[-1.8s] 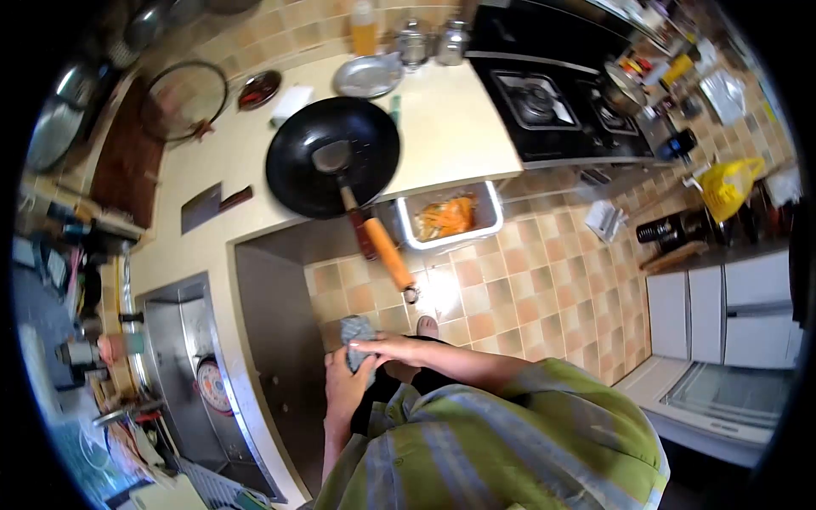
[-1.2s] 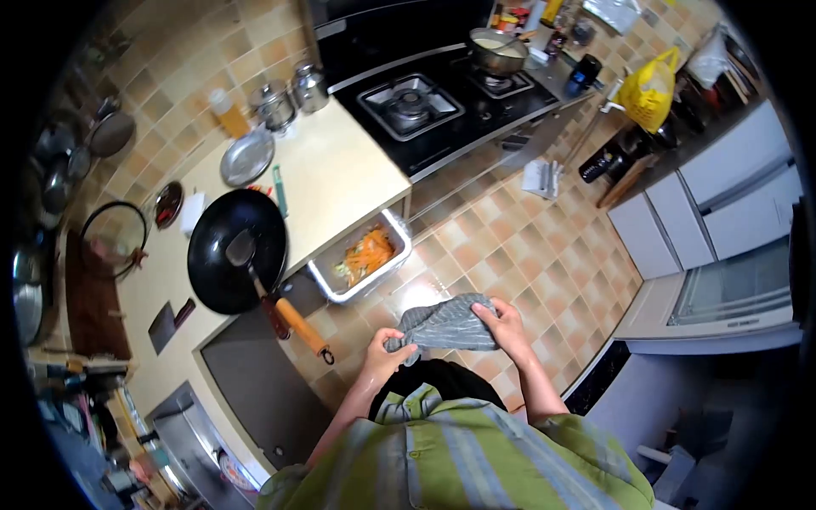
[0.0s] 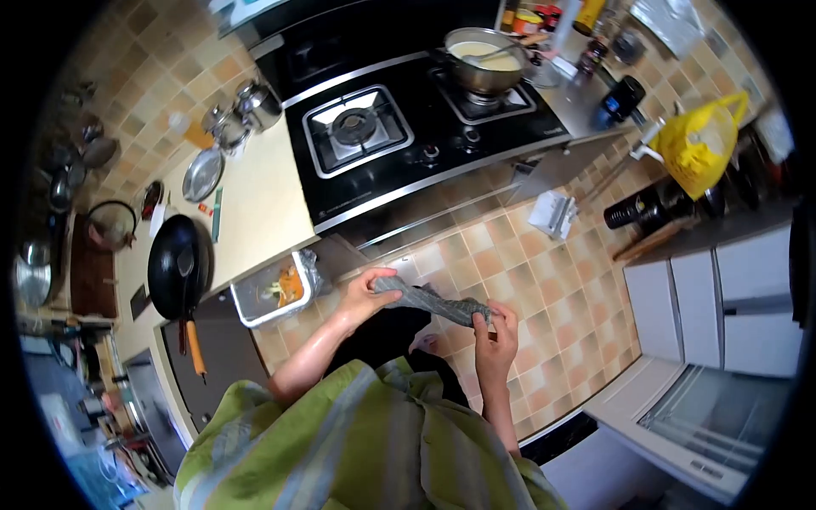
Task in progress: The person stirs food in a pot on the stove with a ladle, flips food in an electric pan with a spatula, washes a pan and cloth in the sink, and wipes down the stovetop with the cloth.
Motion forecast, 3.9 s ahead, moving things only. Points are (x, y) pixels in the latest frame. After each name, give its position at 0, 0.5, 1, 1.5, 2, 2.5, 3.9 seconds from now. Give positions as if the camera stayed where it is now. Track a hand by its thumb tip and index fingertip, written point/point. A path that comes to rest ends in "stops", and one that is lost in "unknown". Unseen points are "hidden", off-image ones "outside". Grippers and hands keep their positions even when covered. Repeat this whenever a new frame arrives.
grey striped cloth: (431, 301) (359, 185) (298, 206) (413, 145) (392, 80) (280, 136) (389, 140)
left hand: (396, 296)/(393, 275) (297, 188)/(290, 170) (275, 235)/(273, 231) (319, 199)/(311, 194) (311, 183)/(294, 178) (310, 187)/(292, 180) (315, 185)/(300, 180)
right hand: (476, 317)/(481, 313) (393, 168)/(408, 146) (311, 216)/(293, 206) (418, 136)/(418, 117) (386, 75)/(400, 61) (284, 143)/(279, 131) (389, 143)/(384, 134)

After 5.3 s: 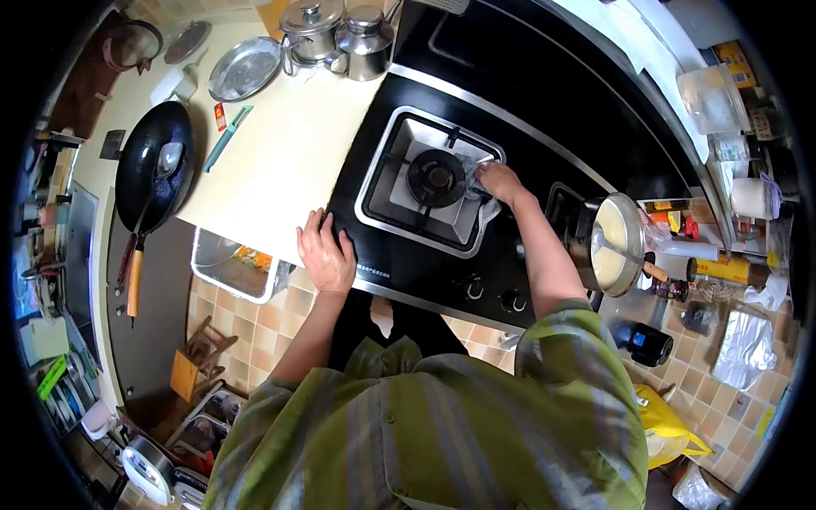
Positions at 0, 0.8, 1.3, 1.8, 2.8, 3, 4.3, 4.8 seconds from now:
grey striped cloth: (483, 187) (469, 217) (399, 241) (389, 207) (383, 126) (376, 134) (460, 102) (511, 130)
right hand: (474, 174)/(478, 175) (453, 239)/(457, 219) (386, 263)/(395, 238) (371, 222)/(386, 199) (416, 134)/(415, 123) (401, 148)/(402, 141) (451, 101)/(458, 102) (530, 138)/(531, 136)

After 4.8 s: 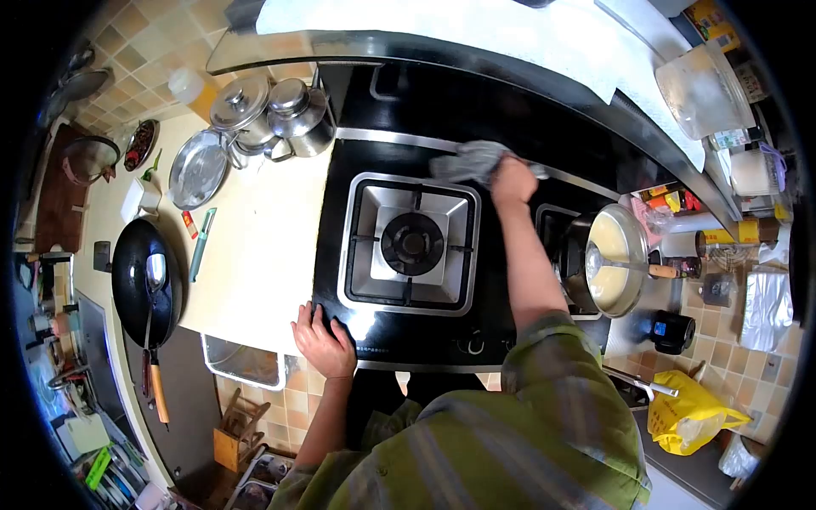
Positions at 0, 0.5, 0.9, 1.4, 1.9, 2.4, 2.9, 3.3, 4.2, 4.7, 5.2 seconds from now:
grey striped cloth: (479, 164) (500, 267) (385, 326) (447, 371) (553, 355) (495, 337) (482, 317) (502, 401) (499, 367) (522, 374) (489, 315)
left hand: (333, 321)/(318, 307) (333, 324)/(318, 311) (309, 347)/(291, 332) (277, 374)/(260, 357) (370, 388)/(356, 372) (422, 412)/(411, 403) (395, 415)/(385, 407) (375, 406)/(365, 397) (400, 398)/(393, 389) (485, 357)/(474, 342) (484, 353)/(474, 340)
right hand: (502, 167)/(502, 164) (494, 295)/(500, 287) (363, 356)/(366, 345) (458, 390)/(458, 382) (548, 369)/(562, 354) (499, 330)/(493, 315) (492, 340)/(489, 326) (521, 405)/(521, 391) (509, 389)/(505, 381) (527, 384)/(528, 367) (491, 329)/(482, 316)

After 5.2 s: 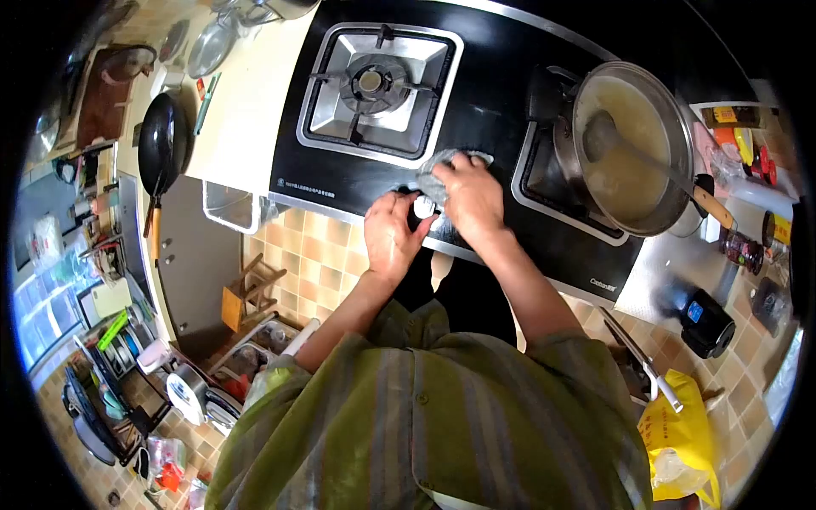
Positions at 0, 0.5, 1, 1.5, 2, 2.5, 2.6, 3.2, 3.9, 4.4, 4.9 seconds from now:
grey striped cloth: (446, 173) (457, 171) (419, 182) (425, 187) (428, 196) (430, 195) (429, 195) (429, 193) (428, 193) (429, 196) (416, 153)
left hand: (430, 219)/(417, 197) (426, 223)/(411, 198) (418, 220)/(408, 204) (418, 223)/(405, 211) (417, 219)/(401, 216) (418, 220)/(403, 216) (418, 220)/(403, 217) (418, 221)/(405, 214) stops
right hand: (447, 192)/(436, 171) (465, 187)/(454, 161) (432, 215)/(427, 184) (425, 218)/(433, 189) (414, 215)/(434, 183) (415, 218)/(439, 182) (414, 216)/(439, 181) (412, 210)/(431, 178) (408, 206)/(436, 176) (413, 210)/(433, 181) (441, 187)/(421, 169)

